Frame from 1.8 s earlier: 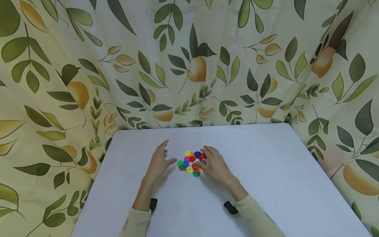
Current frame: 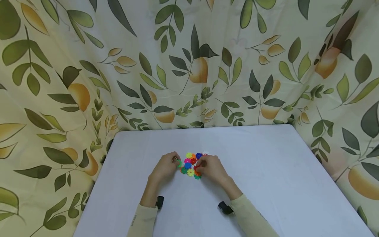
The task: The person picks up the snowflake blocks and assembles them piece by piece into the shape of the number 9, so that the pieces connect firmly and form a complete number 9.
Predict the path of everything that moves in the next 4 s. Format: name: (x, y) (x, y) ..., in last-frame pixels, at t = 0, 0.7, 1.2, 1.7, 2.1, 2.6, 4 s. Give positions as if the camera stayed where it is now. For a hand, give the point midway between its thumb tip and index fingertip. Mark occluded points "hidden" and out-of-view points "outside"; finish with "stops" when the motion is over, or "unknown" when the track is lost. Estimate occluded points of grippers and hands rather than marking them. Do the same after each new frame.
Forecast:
light green snowflake block: (179, 163) (183, 156) (185, 155) (185, 156) (185, 155) (184, 154) (182, 153)
red snowflake block: (197, 167) (190, 155) stops
left hand: (187, 162) (190, 152) (192, 153) (192, 155) (193, 155) (192, 153) (191, 153)
right hand: (203, 168) (198, 157) (198, 155) (198, 157) (198, 157) (202, 155) (209, 160)

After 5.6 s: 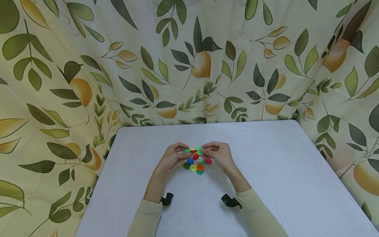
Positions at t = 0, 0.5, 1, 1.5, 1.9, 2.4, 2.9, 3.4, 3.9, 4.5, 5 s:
light green snowflake block: (187, 151) (188, 153) (186, 153) (182, 159) (180, 156) (179, 155) (178, 156) (177, 157) (178, 158) stops
red snowflake block: (194, 151) (195, 153) (193, 153) hidden hidden hidden hidden hidden (182, 154) stops
light green snowflake block: (200, 150) (199, 151) (196, 150) (192, 150) (189, 148) (187, 147) (186, 148) (185, 148) (187, 150) stops
pink snowflake block: (208, 161) (208, 161) (208, 161) (208, 161) (208, 161) (208, 161) (207, 160) (199, 152) (194, 150) stops
left hand: (196, 151) (198, 152) (196, 152) (198, 149) (194, 145) (194, 145) (193, 144) (193, 144) (194, 145) stops
right hand: (209, 149) (209, 149) (206, 148) (205, 148) (209, 151) (213, 158) (213, 161) (207, 152) (203, 149) stops

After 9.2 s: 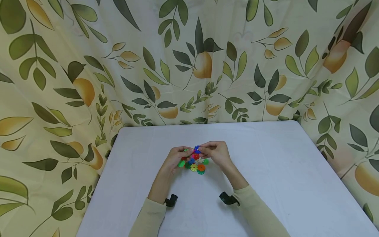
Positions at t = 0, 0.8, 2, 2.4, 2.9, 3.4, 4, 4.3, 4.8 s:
light green snowflake block: (181, 164) (180, 164) (181, 169) (182, 169) (183, 169) (183, 170) (184, 171) (184, 170) (187, 172)
pink snowflake block: (194, 152) (190, 154) (186, 152) (187, 152) (187, 153) (187, 153) (187, 155) (184, 154) (183, 154)
dark blue snowflake block: (197, 149) (194, 148) (191, 149) (191, 149) (192, 149) (191, 150) (192, 151) (189, 150) (187, 151)
red snowflake block: hidden (209, 153) (208, 153) (201, 148) (198, 147) (196, 149) (196, 150) (194, 148) (193, 148)
right hand: (206, 148) (213, 146) (215, 154) (209, 149) (206, 149) (204, 150) (203, 150) (207, 147) (214, 147)

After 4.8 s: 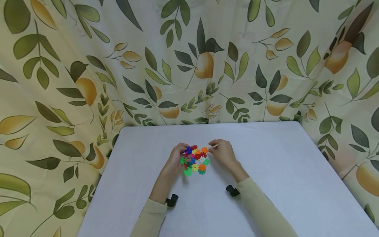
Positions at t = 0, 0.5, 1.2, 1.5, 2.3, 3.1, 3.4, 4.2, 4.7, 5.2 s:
light green snowflake block: (188, 172) (187, 172) (187, 172) (188, 173) (187, 175) (188, 177) (191, 177) (198, 175) (200, 174) (201, 171)
red snowflake block: (185, 167) (184, 167) (184, 167) (186, 168) (185, 169) (187, 171) (189, 171) (193, 171) (195, 170) (196, 169)
light green snowflake block: (183, 161) (183, 161) (183, 162) (184, 163) (184, 164) (185, 164) (187, 165) (189, 167) stops
pink snowflake block: (184, 154) hidden hidden hidden hidden hidden hidden (189, 161) stops
dark blue snowflake block: (188, 151) (188, 152) (189, 153) (190, 154) (192, 156) (193, 157) (193, 158) (190, 156) (189, 155) (187, 156)
red snowflake block: (194, 147) (194, 148) (195, 149) (196, 151) (197, 153) (197, 154) (197, 155) (193, 151) (192, 150) (189, 150)
white snowflake block: (211, 148) (210, 149) (202, 147) (202, 148) (202, 151) (201, 152) (202, 153) (197, 146) (195, 145) (192, 144)
left hand: (195, 147) (201, 146) (201, 149) (202, 149) (204, 152) (205, 153) (205, 152) (200, 148) (198, 145) (198, 144)
right hand: (215, 147) (217, 149) (211, 146) (210, 146) (210, 148) (210, 148) (210, 148) (211, 160) (209, 167) (213, 162)

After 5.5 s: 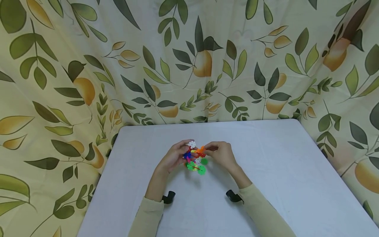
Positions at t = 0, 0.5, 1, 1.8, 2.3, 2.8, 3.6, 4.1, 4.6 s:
orange snowflake block: (201, 150) (201, 146) (201, 145) (202, 147) (201, 146) (193, 144) (192, 144) (194, 145) (195, 147)
light green snowflake block: (204, 161) (204, 161) (204, 161) (204, 161) (204, 161) (204, 161) (202, 155) (201, 145) (200, 145)
right hand: (210, 151) (209, 146) (210, 145) (210, 147) (209, 147) (210, 157) (211, 154) (210, 143) (210, 143)

